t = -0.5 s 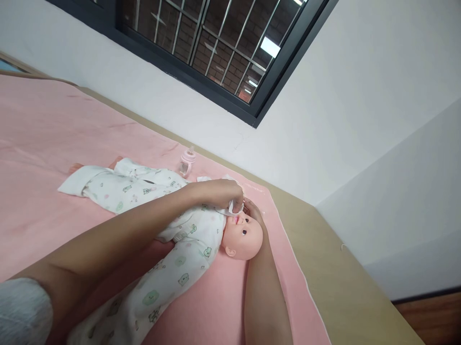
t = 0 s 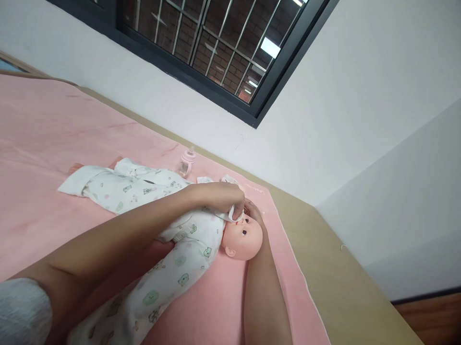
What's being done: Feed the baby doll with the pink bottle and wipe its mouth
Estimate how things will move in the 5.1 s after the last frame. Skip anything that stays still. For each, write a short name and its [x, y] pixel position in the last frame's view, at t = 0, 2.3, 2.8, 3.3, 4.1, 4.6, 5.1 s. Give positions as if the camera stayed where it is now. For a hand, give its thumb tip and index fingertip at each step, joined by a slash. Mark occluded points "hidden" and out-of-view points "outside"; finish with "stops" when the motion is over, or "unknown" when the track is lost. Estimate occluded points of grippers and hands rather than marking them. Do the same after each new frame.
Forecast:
white tissue: [232, 214] [237, 214] [236, 215] [244, 204] [233, 181] [243, 188] [255, 203]
left hand: [221, 206]/[234, 221] [228, 206]/[242, 224] [227, 208]/[239, 227] [232, 202]/[242, 215] [227, 177]/[234, 180] [216, 166]/[223, 157] [199, 148]/[201, 147]

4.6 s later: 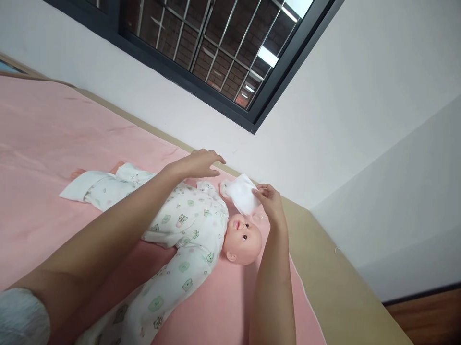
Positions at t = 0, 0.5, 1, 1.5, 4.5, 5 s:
white tissue: [243, 194] [253, 207] [235, 184] [235, 191] stops
left hand: [218, 172]/[224, 163] [201, 154]/[202, 153] [198, 151]/[199, 151] [198, 152]/[200, 152] unknown
right hand: [252, 187]/[256, 188] [260, 200]/[255, 196] [244, 187]/[243, 180] [248, 192]/[247, 188] [252, 218]/[264, 211] [253, 218]/[264, 210]

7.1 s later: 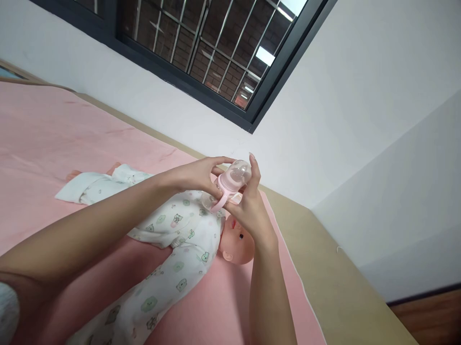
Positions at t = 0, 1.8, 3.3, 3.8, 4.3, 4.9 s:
pink baby bottle: [226, 185] [257, 208] stops
clear bottle cap: [241, 172] [265, 201] stops
left hand: [223, 199]/[240, 164] outside outside unknown
right hand: [213, 203]/[251, 154] [255, 208]/[269, 196] [255, 208]/[270, 196] [255, 209]/[276, 200] [252, 210]/[275, 201] [259, 213]/[276, 204]

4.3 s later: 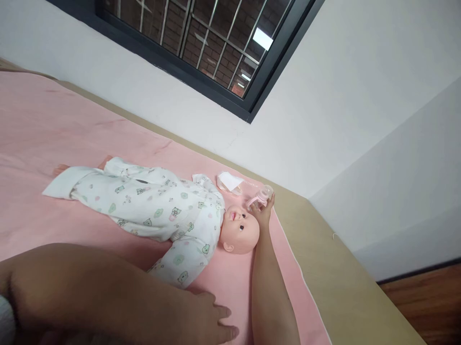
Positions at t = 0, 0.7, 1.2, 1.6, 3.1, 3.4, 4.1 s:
left hand: [200, 320]/[228, 320] [194, 325]/outside [191, 311]/[195, 326] outside unknown
right hand: [252, 202]/[274, 192] [259, 204]/[275, 194] [262, 203]/[272, 196] [262, 204]/[269, 200] [260, 212]/[261, 207] [259, 213]/[257, 210] [260, 212]/[257, 208]

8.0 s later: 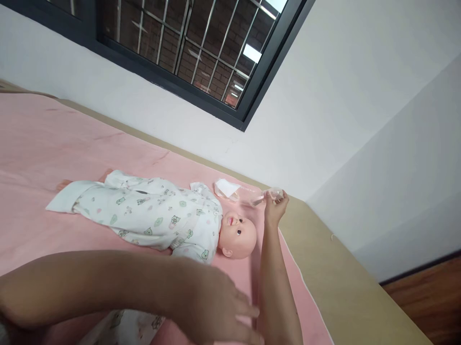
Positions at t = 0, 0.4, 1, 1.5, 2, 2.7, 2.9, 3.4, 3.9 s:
pink baby bottle: [263, 198] [249, 183] [218, 183] [218, 183] [217, 182] [217, 184] [214, 186] [206, 170] [194, 159]
clear bottle cap: [276, 195] [272, 173] [234, 173] [235, 178] [234, 180] [234, 183] [235, 186] [258, 187] [250, 210]
left hand: [223, 336]/[258, 331] [232, 187]/[239, 176] [222, 202]/[231, 170] [212, 193]/[221, 189] [212, 190]/[231, 183] [208, 192]/[227, 187] [205, 191]/[224, 188] [203, 180]/[211, 168] [203, 169]/[195, 154]
right hand: [268, 191]/[282, 190] [264, 174]/[271, 166] [219, 181]/[232, 163] [223, 181]/[233, 166] [220, 185]/[233, 170] [220, 190]/[232, 173] [220, 194]/[231, 174] [251, 188]/[260, 177] [245, 208]/[256, 203]

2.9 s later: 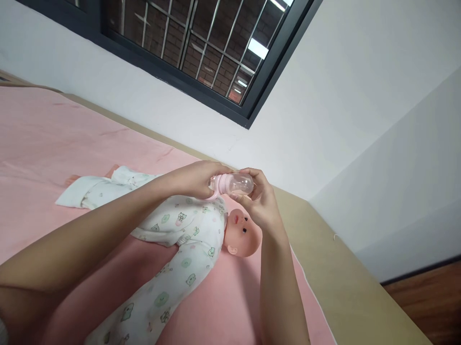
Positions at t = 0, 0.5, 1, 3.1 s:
pink baby bottle: [221, 184] [213, 168] [201, 156] [188, 167]
clear bottle cap: [243, 185] [264, 186] [253, 208] [252, 210]
left hand: [213, 189]/[232, 187] [210, 178]/[217, 166] [209, 167]/[201, 152] [195, 160]/[191, 154]
right hand: [229, 192]/[239, 173] [257, 186]/[266, 176] [249, 206]/[260, 201] [256, 201]/[262, 201]

